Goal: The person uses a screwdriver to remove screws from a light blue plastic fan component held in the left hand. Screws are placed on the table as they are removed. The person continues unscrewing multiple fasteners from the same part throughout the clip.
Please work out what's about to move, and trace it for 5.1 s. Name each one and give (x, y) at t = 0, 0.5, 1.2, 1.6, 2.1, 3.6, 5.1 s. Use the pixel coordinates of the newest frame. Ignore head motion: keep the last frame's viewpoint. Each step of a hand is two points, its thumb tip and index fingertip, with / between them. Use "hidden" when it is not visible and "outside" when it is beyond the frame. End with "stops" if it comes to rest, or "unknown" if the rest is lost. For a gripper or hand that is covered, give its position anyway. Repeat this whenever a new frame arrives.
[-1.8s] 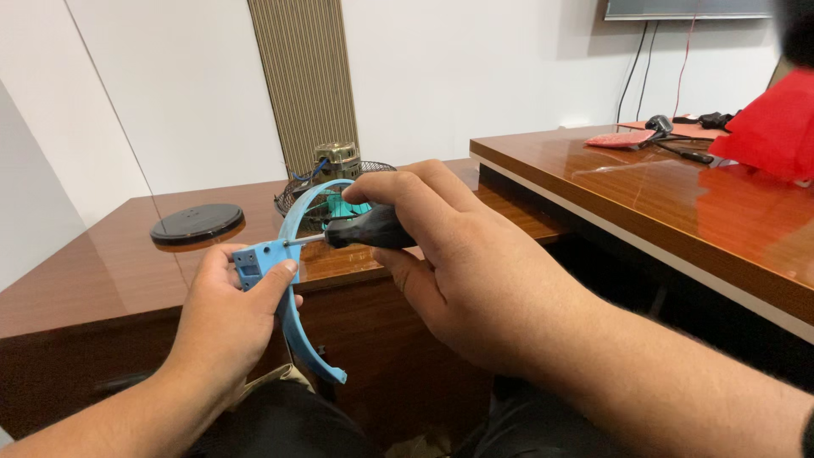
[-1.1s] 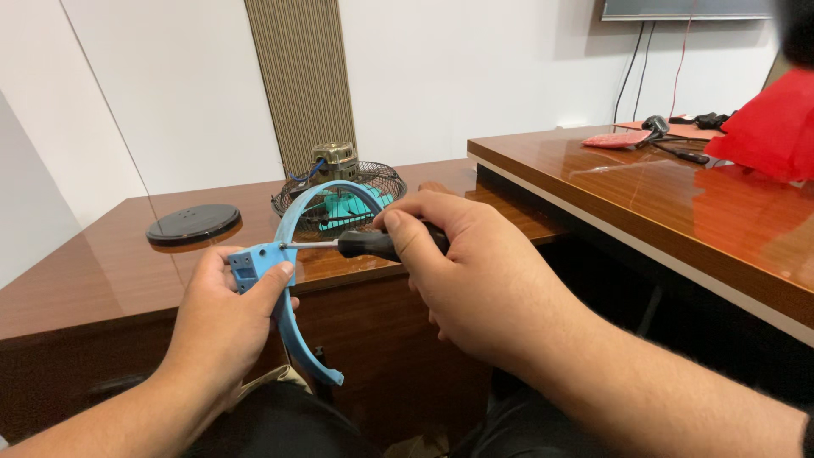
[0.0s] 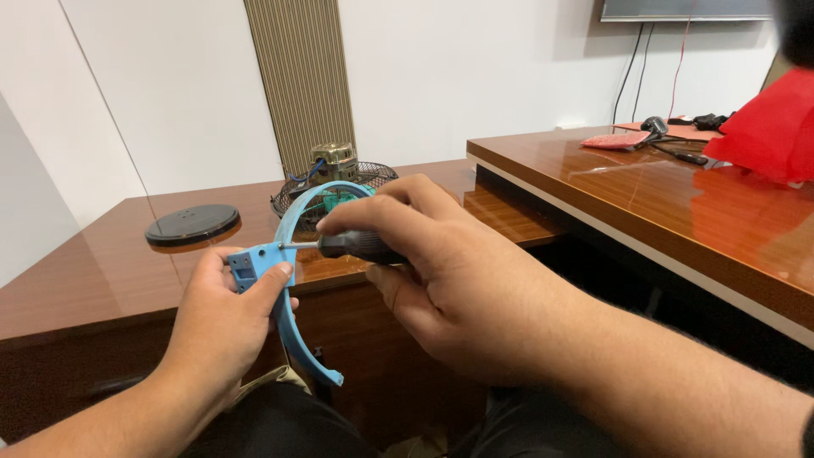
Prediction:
black-handled screwdriver: (351, 244) (360, 245) (345, 236) (360, 228) (363, 239) stops
right hand: (380, 281)/(333, 229) (373, 226)/(369, 229) (389, 260)/(355, 238) (378, 250)/(371, 177) (385, 231)/(392, 233) (382, 241)/(385, 224) (384, 239)/(397, 234)

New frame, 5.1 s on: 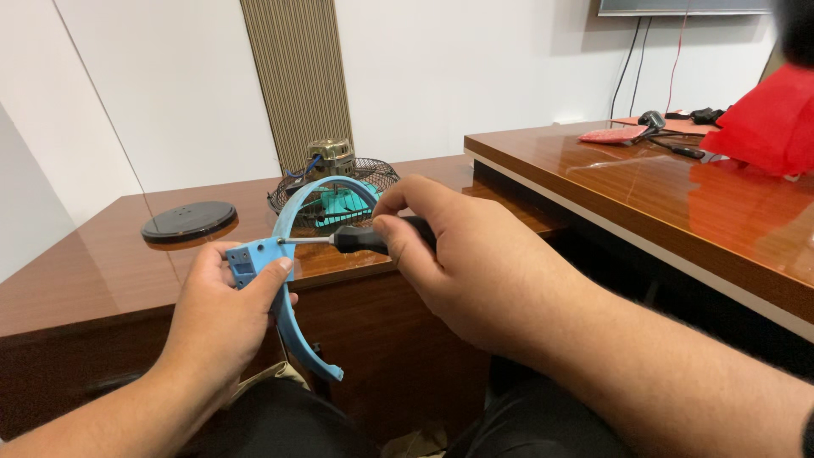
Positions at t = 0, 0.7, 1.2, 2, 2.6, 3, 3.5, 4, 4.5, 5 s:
light blue curved plastic fan bracket: (272, 252) (272, 253) (286, 254) (302, 233) (392, 238) (416, 208) (413, 209) (413, 210) (395, 198) (346, 250)
black-handled screwdriver: (357, 239) (355, 237) (385, 267) (429, 230) (440, 225) (463, 193) (458, 200) (459, 198) (444, 185) (399, 224)
left hand: (287, 257)/(266, 261) (285, 255)/(264, 262) (299, 263)/(282, 253) (302, 234)/(298, 237) (308, 191)/(329, 210) (130, 23)/(154, 34) (229, 84)/(241, 92) (227, 105)/(235, 114) (166, 123)/(183, 142) (283, 267)/(333, 269)
right hand: (379, 235)/(392, 230) (385, 268)/(344, 243) (365, 278)/(387, 271) (394, 256)/(406, 251) (406, 229)/(410, 257) (433, 188)/(426, 230) (429, 192)/(419, 238) (430, 192)/(418, 237) (416, 185)/(412, 233) (359, 233)/(365, 279)

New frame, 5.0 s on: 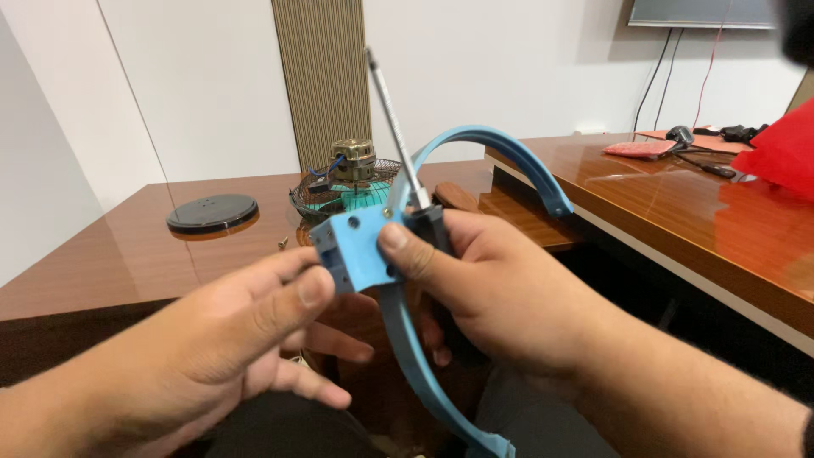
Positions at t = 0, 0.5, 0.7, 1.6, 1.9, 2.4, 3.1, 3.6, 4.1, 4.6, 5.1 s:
light blue curved plastic fan bracket: (374, 251) (329, 312) (288, 269) (261, 267) (265, 267) (266, 268) (270, 272) (262, 267) (246, 265) (248, 273) (252, 267)
black-handled screwdriver: (429, 226) (392, 282) (406, 258) (388, 220) (388, 210) (387, 209) (387, 209) (387, 212) (372, 209) (371, 211) (374, 221)
left hand: (312, 265)/(357, 268) (325, 276)/(360, 309) (271, 255)/(301, 284) (256, 248)/(274, 268) (259, 249)/(280, 264) (262, 247)/(286, 263) (269, 251)/(285, 272) (272, 263)/(288, 276) (258, 264)/(272, 276) (252, 260)/(263, 271) (257, 254)/(271, 267)
right hand: (388, 234)/(390, 281) (344, 300)/(368, 341) (368, 268)/(385, 305) (417, 201)/(432, 172) (433, 188)/(453, 156) (431, 186)/(451, 155) (430, 186)/(450, 152) (439, 175)/(441, 174) (427, 176)/(425, 177) (422, 181)/(424, 174) (432, 180)/(420, 198)

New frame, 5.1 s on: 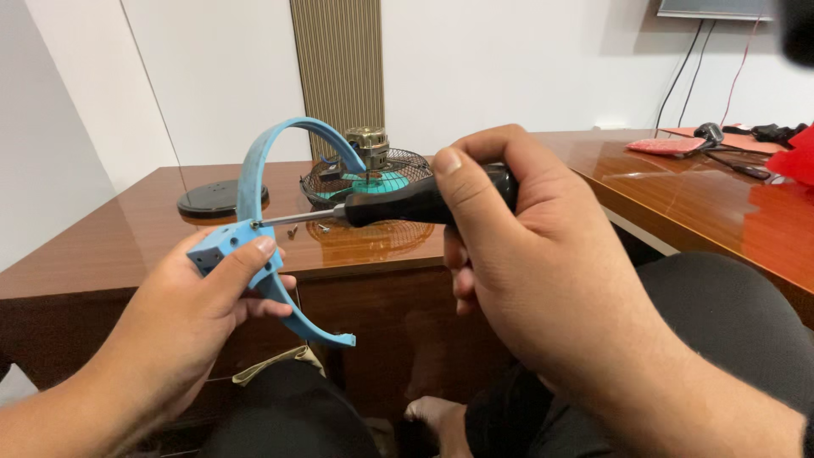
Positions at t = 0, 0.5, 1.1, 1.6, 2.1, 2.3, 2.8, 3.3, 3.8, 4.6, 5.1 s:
light blue curved plastic fan bracket: (257, 252) (263, 246) (258, 253) (270, 248) (269, 237) (268, 238) (266, 239) (268, 238) (266, 232) (272, 231) (274, 224)
black-handled screwdriver: (383, 206) (387, 209) (383, 202) (388, 197) (395, 197) (387, 199) (389, 208) (389, 182) (387, 203) (391, 209) (404, 199)
left hand: (262, 238)/(277, 252) (264, 235)/(280, 250) (263, 240)/(277, 255) (275, 235)/(292, 253) (274, 229)/(285, 236) (273, 228)/(284, 241) (273, 231)/(284, 239) (275, 233)/(289, 241) (271, 239)/(283, 242) (274, 237)/(286, 245) (276, 231)/(286, 233)
right hand: (445, 165)/(432, 185) (445, 171)/(431, 191) (437, 177)/(452, 156) (435, 164)/(433, 176) (449, 177)/(461, 135) (435, 198)/(442, 156) (441, 171)/(431, 186) (450, 169)/(461, 124) (423, 169)/(418, 186) (426, 183)/(421, 193) (459, 141)/(442, 168)

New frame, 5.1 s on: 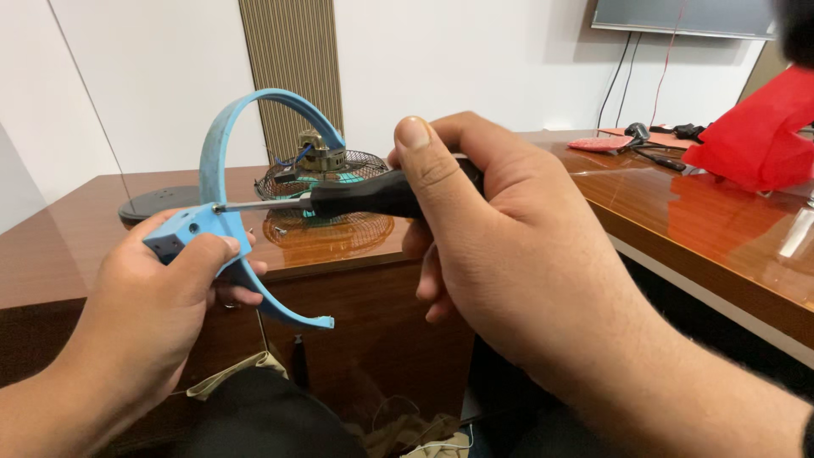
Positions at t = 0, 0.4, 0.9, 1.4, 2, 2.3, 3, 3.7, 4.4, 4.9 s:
light blue curved plastic fan bracket: (225, 229) (228, 227) (237, 232) (233, 228) (250, 242) stops
black-handled screwdriver: (351, 197) (357, 188) (362, 182) (361, 199) (377, 180) (368, 181) (367, 211) (362, 215) (358, 214) (373, 207)
left hand: (228, 236)/(239, 238) (232, 236)/(242, 232) (240, 241)/(254, 242) (235, 236)/(247, 235) (258, 256)/(272, 255) (258, 249)/(269, 248) (251, 251)/(263, 256) (255, 248)/(270, 262) (259, 247)/(274, 263) (257, 244)/(273, 254)
right hand: (401, 139)/(388, 166) (402, 149)/(407, 139) (406, 162)/(411, 123) (424, 142)/(415, 181) (426, 157)/(428, 133) (410, 172)/(393, 114) (403, 175)/(380, 191) (395, 207)/(391, 195) (388, 219)/(380, 183) (436, 144)/(417, 159)

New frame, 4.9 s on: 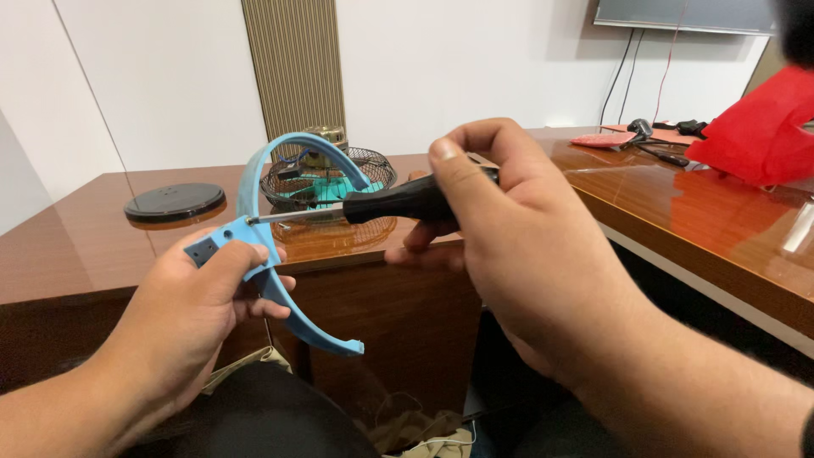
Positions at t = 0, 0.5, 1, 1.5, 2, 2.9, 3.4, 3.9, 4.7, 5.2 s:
black-handled screwdriver: (375, 205) (370, 215) (366, 202) (368, 217) (363, 217) (380, 195) (385, 192) (377, 186) (387, 197) (384, 192)
left hand: (260, 241)/(275, 252) (250, 237)/(266, 245) (250, 236)/(267, 242) (245, 232)/(262, 242) (247, 236)/(264, 244) (267, 252)/(277, 256) stops
right hand: (438, 142)/(419, 157) (425, 173)/(403, 199) (403, 207)/(405, 176) (434, 177)/(417, 211) (397, 197)/(405, 210) (476, 108)/(431, 161) (429, 153)/(436, 158) (423, 173)/(442, 134) (438, 150)/(429, 176) (436, 178)/(450, 141)

